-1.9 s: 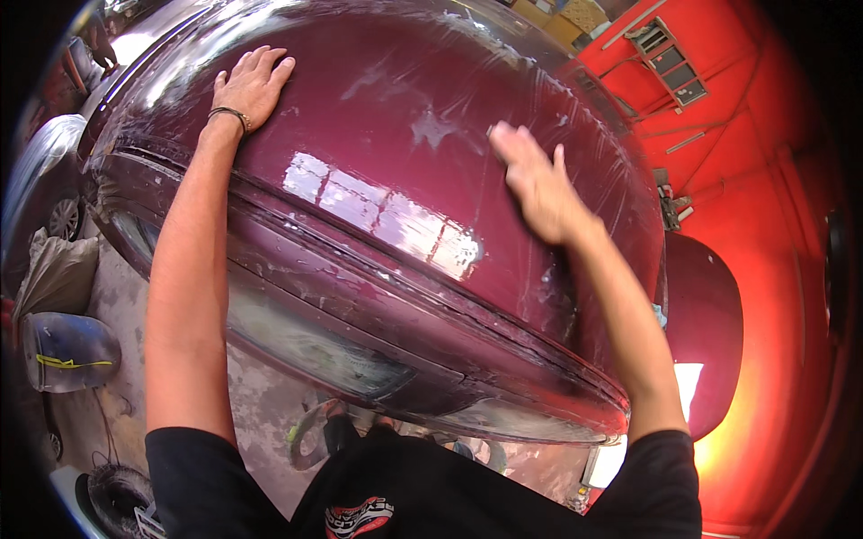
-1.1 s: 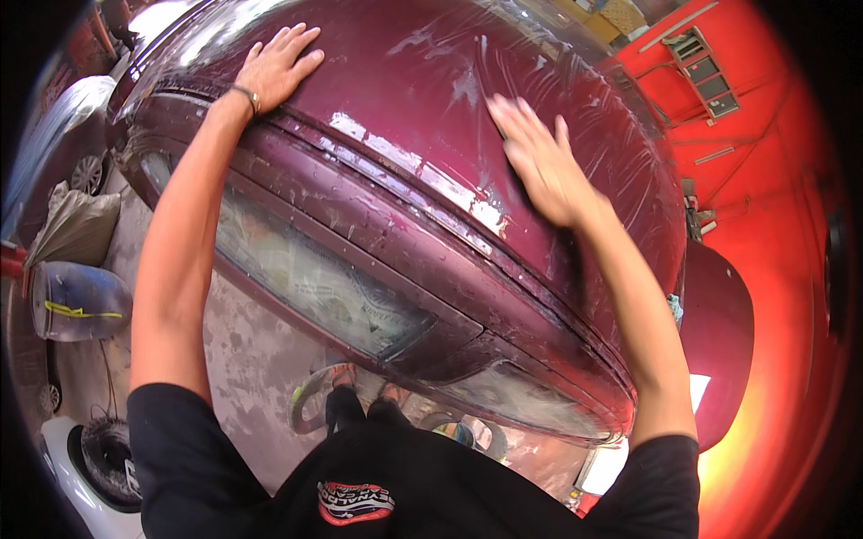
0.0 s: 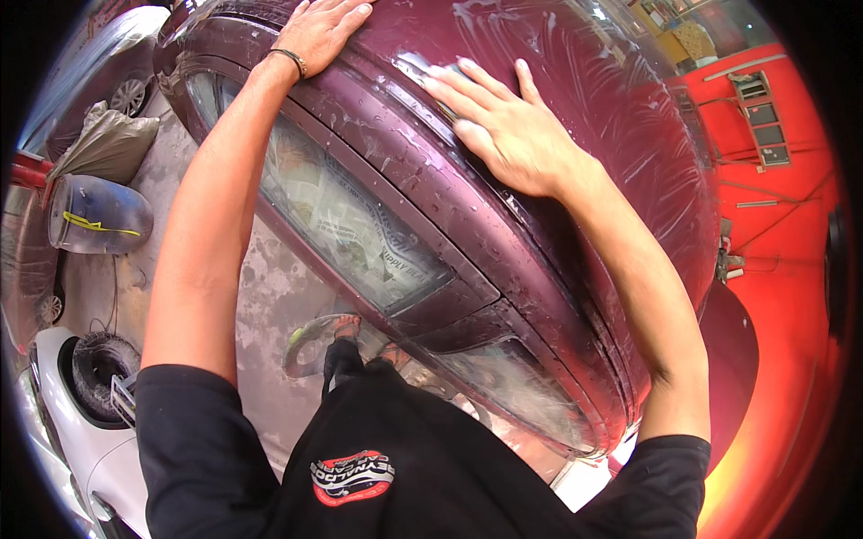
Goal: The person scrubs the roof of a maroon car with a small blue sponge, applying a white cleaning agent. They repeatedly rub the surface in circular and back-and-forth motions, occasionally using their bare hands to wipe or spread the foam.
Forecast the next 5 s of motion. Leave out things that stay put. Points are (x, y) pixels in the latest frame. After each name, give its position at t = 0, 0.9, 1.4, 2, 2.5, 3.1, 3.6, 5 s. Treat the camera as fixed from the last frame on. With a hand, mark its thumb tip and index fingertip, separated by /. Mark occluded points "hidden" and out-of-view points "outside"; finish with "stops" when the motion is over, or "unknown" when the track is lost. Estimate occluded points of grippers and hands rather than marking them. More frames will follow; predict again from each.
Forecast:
flat blue-grey sponge pad: (445, 81) (617, 325) (607, 259) (607, 233) (649, 223) (655, 375) (643, 383) (653, 365)
left hand: (363, 14)/outside (332, 12)/outside (330, 12)/outside (323, 13)/outside (508, 113)/(508, 87) (577, 131)/(588, 114) (548, 184)/(559, 131) (560, 195)/(569, 134)
right hand: (476, 138)/(445, 95) (608, 341)/(616, 304) (584, 292)/(592, 246) (607, 261)/(609, 219) (650, 239)/(653, 205) (659, 388)/(671, 366) (652, 397)/(655, 379) (668, 381)/(662, 352)

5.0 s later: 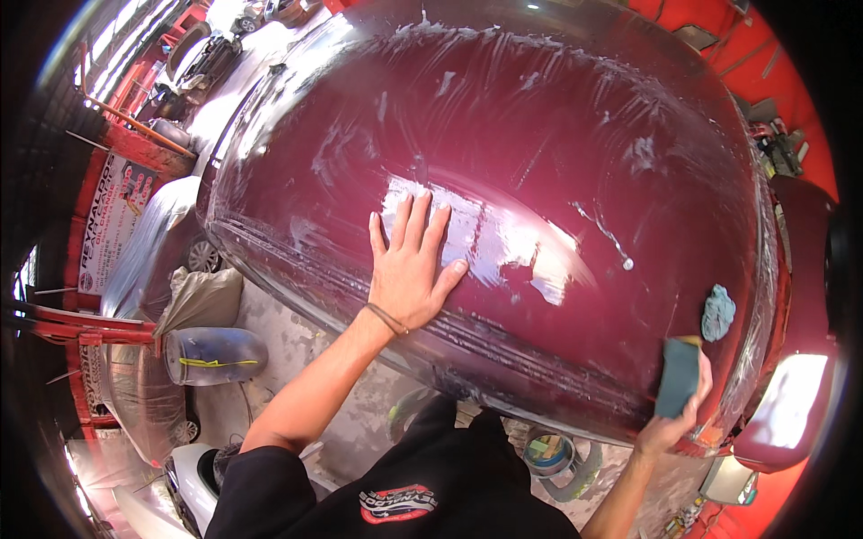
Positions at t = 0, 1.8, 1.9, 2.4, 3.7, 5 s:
flat blue-grey sponge pad: (678, 377) (491, 249) (461, 155) (450, 149) (517, 228) (530, 189)
crumpled light blue cloth: (717, 313) (619, 188) (672, 202) (696, 227) (703, 236) (704, 238)
left hand: (459, 263)/(441, 205) (523, 279)/(519, 227) (506, 180)/(489, 136) (485, 169)/(466, 129) (561, 268)/(558, 221) (535, 215)/(537, 166)
right hand: (696, 394)/(694, 354) (592, 160)/(605, 176) (652, 178)/(657, 190) (681, 217)/(696, 201) (689, 226)/(704, 210) (690, 229)/(705, 212)

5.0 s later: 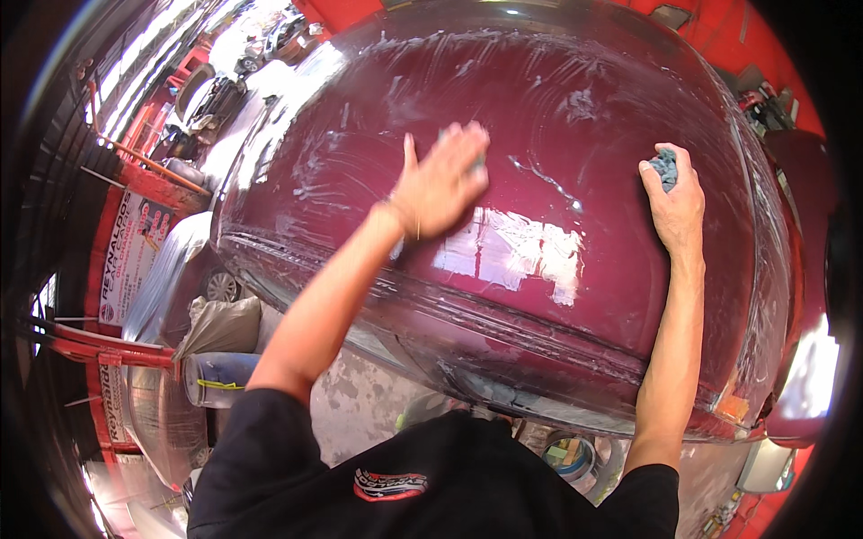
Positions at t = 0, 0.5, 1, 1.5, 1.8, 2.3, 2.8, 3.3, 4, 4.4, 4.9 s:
flat blue-grey sponge pad: (473, 158) (501, 210) (437, 251) (418, 218) (393, 135) hidden hidden hidden hidden (493, 132) (468, 211)
left hand: (480, 180)/(479, 137) (515, 253)/(530, 203) (461, 293)/(460, 241) (448, 244)/(437, 195) (409, 143)/(394, 116) (365, 172)/(353, 147) (335, 208)/(322, 186) (406, 198)/(402, 166) (393, 115)/(386, 102) (499, 144)/(498, 112) (477, 239)/(485, 194)

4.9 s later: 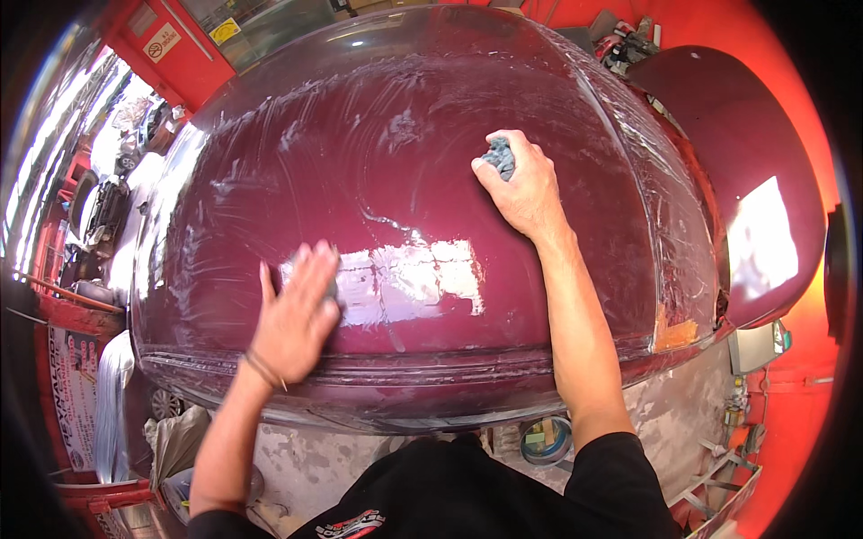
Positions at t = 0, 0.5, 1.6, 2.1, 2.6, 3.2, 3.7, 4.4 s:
flat blue-grey sponge pad: (318, 278) (317, 290) hidden hidden hidden hidden (263, 309) (242, 235)
crumpled light blue cloth: (499, 158) (503, 160) (514, 161) (502, 158) (489, 157) (532, 162) (517, 155) (499, 152)
left hand: (335, 301)/(330, 254) (347, 334)/(341, 284) (324, 134)/(322, 115) (254, 148)/(249, 135) (211, 162)/(206, 154) (210, 183)/(205, 167) (288, 337)/(275, 293) (250, 234)/(235, 213)
right hand: (481, 165)/(495, 141) (482, 165)/(498, 142) (491, 164)/(502, 141) (484, 162)/(493, 140) (471, 156)/(475, 137) (516, 152)/(519, 136) (496, 153)/(505, 136) (476, 152)/(490, 132)

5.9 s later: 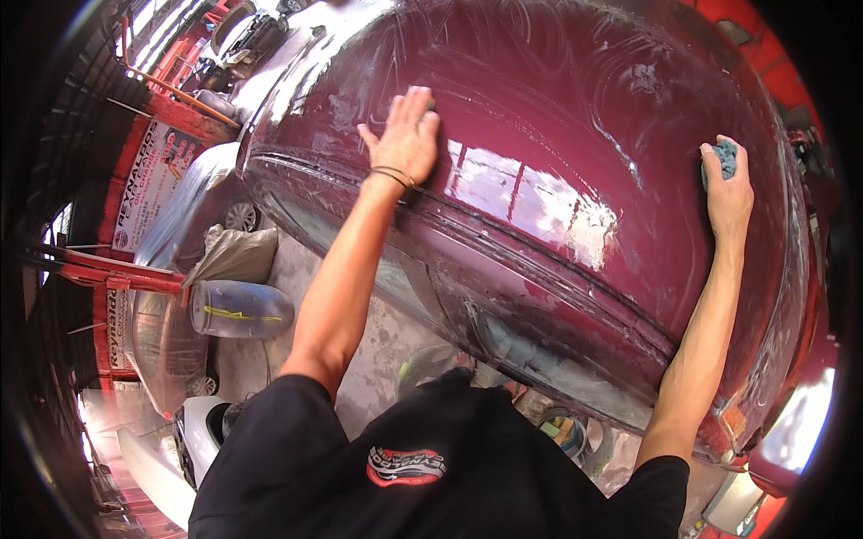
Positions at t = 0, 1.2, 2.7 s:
crumpled light blue cloth: (723, 160) (728, 165) (720, 255)
left hand: (431, 117)/(424, 92) (528, 239)/(519, 188) (450, 381)/(500, 354)
right hand: (708, 146)/(720, 139) (713, 150)/(725, 144) (747, 232)/(742, 222)

